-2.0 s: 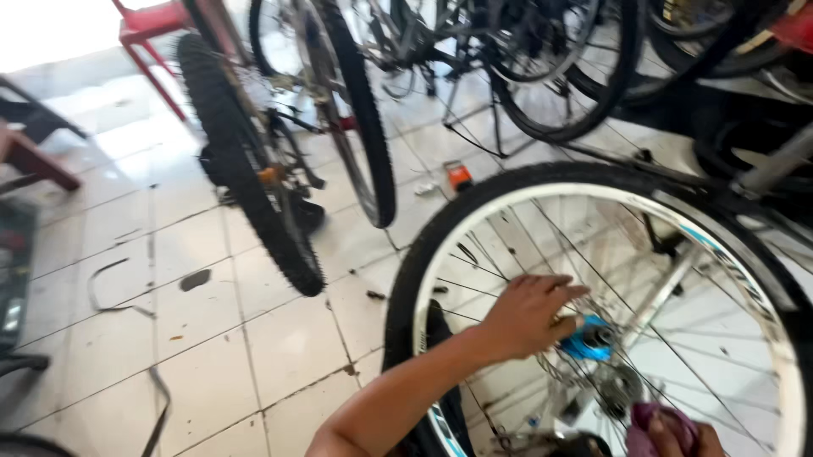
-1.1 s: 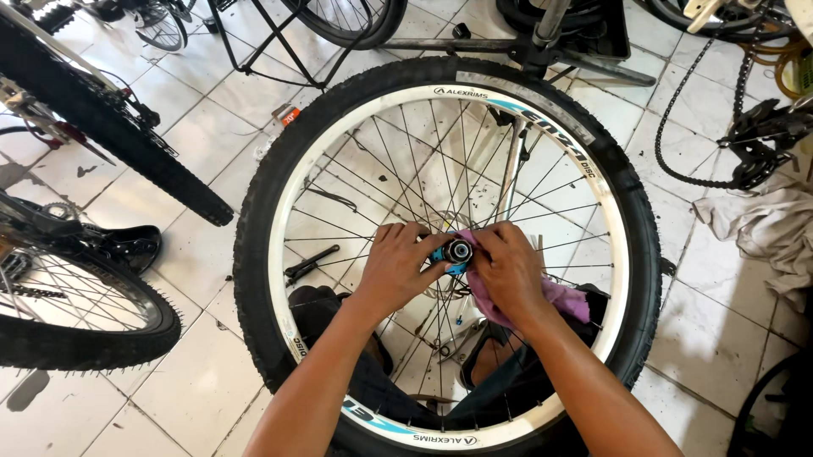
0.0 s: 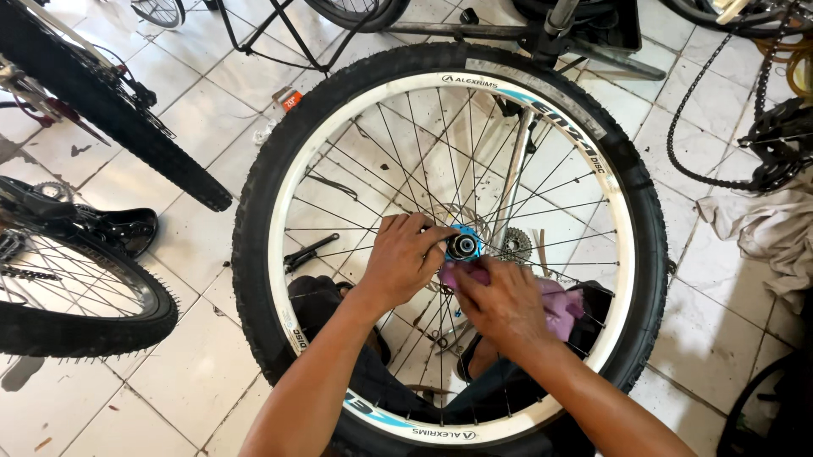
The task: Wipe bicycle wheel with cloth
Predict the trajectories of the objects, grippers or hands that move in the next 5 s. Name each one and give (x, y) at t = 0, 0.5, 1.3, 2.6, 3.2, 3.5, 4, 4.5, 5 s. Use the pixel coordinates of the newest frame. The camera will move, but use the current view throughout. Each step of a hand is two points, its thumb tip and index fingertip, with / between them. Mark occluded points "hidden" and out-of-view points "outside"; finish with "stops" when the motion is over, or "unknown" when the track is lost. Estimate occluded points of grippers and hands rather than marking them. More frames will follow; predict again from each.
purple cloth: (540, 302) (537, 291) (509, 294) (413, 330) (374, 291) (366, 293) (378, 301) (373, 304) (334, 307)
left hand: (441, 244)/(452, 233) (449, 267)/(452, 234) (450, 263)/(451, 232) (408, 252)/(403, 220) (434, 232)/(426, 229) (421, 254)/(415, 252) (438, 260)/(426, 244) (404, 244)/(403, 239) (327, 242)/(320, 247)
right hand: (456, 290)/(455, 271) (490, 266)/(478, 243) (478, 241)/(475, 233) (512, 248)/(509, 243) (489, 257)/(493, 249) stops

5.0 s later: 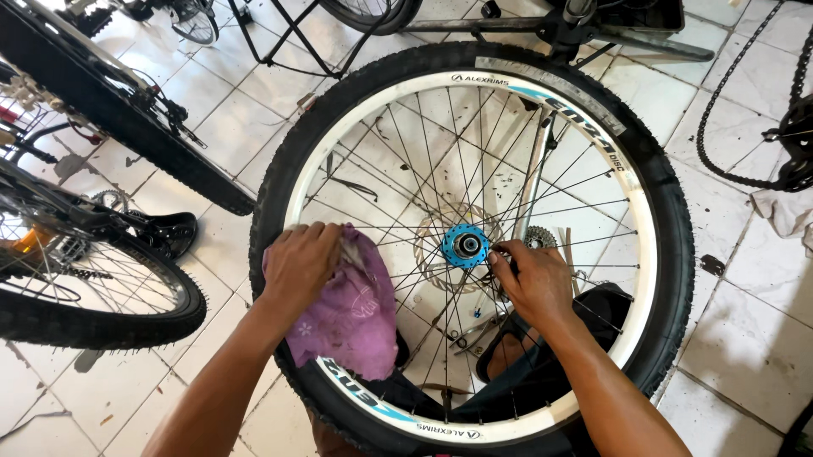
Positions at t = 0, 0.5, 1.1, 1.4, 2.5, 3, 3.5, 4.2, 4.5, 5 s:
purple cloth: (343, 305) (333, 259) (349, 287) (443, 359) (454, 374) (487, 375) (478, 380) (482, 374) (513, 342) (489, 370)
left hand: (336, 241)/(330, 246) (338, 194)/(341, 192) (400, 274)/(395, 269) (443, 345)/(449, 331) (435, 308)/(431, 307) (485, 359)/(480, 339) (481, 359)/(474, 338) (463, 342)/(472, 319) (501, 377)/(487, 336) (477, 355)/(497, 343)
right hand: (497, 254)/(499, 249) (493, 257)/(499, 249) (487, 258)/(494, 243) (455, 357)/(438, 304) (462, 355)/(451, 347) (500, 332)/(512, 330) (478, 350)/(473, 309) (484, 340)/(488, 331) (542, 339)/(538, 321) (491, 357)/(487, 318)

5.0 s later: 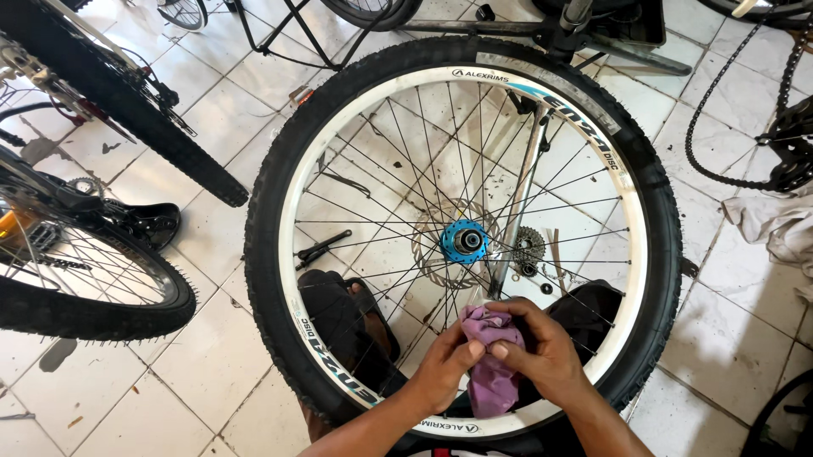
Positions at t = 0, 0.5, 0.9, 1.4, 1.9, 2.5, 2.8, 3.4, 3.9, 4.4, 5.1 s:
purple cloth: (492, 358) (520, 328) (491, 300) (486, 288) (485, 306) (489, 328) (479, 333) (494, 284) (492, 304) (510, 324) (500, 345)
left hand: (481, 343)/(498, 332) (488, 341)/(482, 329) (475, 257)/(467, 222) (446, 252)/(442, 221) (452, 258)/(445, 225) (448, 251)/(452, 225) (430, 234)/(442, 218) (431, 235)/(441, 216) (442, 243)/(449, 223) (444, 242)/(454, 224) (447, 241)/(460, 222)
right hand: (494, 345)/(488, 308) (531, 295)/(527, 267) (485, 246)/(481, 228) (470, 237)/(466, 215) (477, 252)/(475, 231) (473, 267)/(476, 257) (455, 282)/(455, 277) (472, 228)/(470, 203) (479, 235)/(464, 214) (505, 263)/(501, 243) (472, 281)/(481, 266)

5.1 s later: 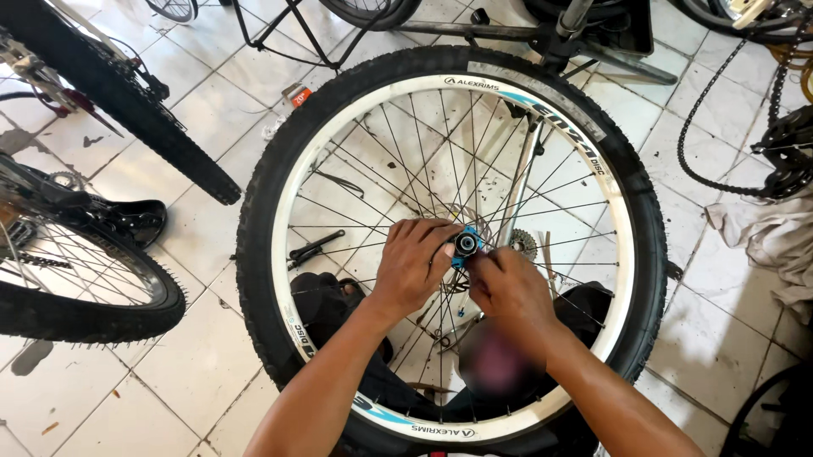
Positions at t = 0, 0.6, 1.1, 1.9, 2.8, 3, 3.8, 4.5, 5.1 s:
purple cloth: (498, 349) (509, 349) (507, 344) (477, 349) (459, 317) (439, 307) (439, 261) (481, 280) (447, 311)
left hand: (450, 246)/(462, 227) (448, 245)/(460, 224) (434, 239)/(446, 219) (480, 317)/(474, 296) (475, 333)/(455, 313) (461, 300)/(441, 274) (441, 262)/(443, 246) (474, 294)/(485, 292) (447, 299)/(438, 274)
right hand: (471, 285)/(480, 270) (438, 306)/(444, 293) (476, 297)/(477, 278) (486, 289)/(474, 269) (482, 286)/(471, 292) (485, 273)/(484, 271) (475, 261)/(483, 253) (489, 257)/(488, 254) (496, 329)/(485, 264)

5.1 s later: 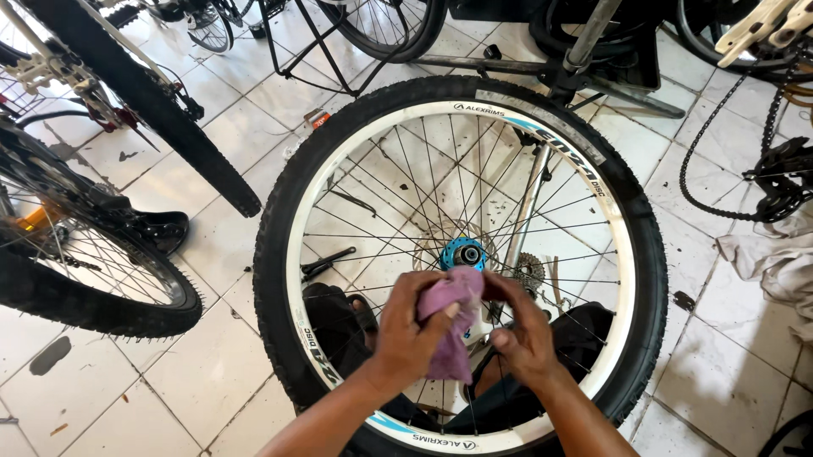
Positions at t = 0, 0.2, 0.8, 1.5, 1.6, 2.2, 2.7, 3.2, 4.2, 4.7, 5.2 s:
purple cloth: (450, 317) (495, 327) (528, 284) (529, 265) (537, 265) (524, 264) (517, 264) (611, 247) (481, 125) (509, 150) (604, 316)
left hand: (451, 306)/(443, 282) (495, 334)/(489, 303) (464, 260)/(454, 235) (494, 275)/(473, 237) (490, 281)/(488, 238) (491, 272)/(478, 241) (485, 274)/(485, 241) (484, 275)/(486, 242) (488, 269)/(483, 244) (479, 271)/(476, 240) (482, 275)/(482, 244)
right hand: (496, 335)/(487, 275) (509, 329)/(492, 291) (492, 283)/(493, 265) (533, 238)/(535, 244) (546, 235)/(548, 244) (530, 246)/(534, 248) (520, 251)/(526, 250) (633, 203)/(648, 189) (404, 130)/(397, 130) (515, 123)/(519, 118) (622, 313)/(623, 313)

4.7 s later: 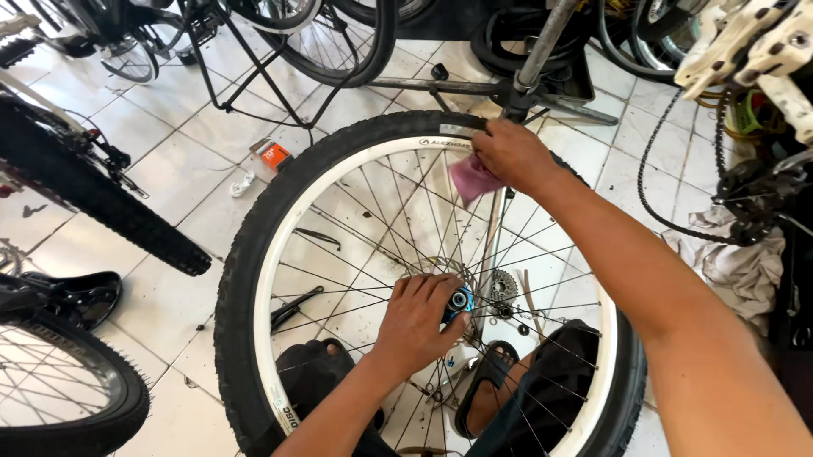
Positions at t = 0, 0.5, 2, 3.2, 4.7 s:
purple cloth: (475, 178) (587, 338) (658, 425) (346, 249) (236, 218)
left hand: (465, 315)/(459, 281) (470, 319)/(466, 286) (477, 318)/(464, 289) (401, 236)/(385, 199) (316, 194)/(313, 194)
right hand: (478, 151)/(482, 146) (604, 333)/(604, 332) (572, 367)/(572, 351) (491, 292)/(490, 282) (471, 300)/(475, 296)

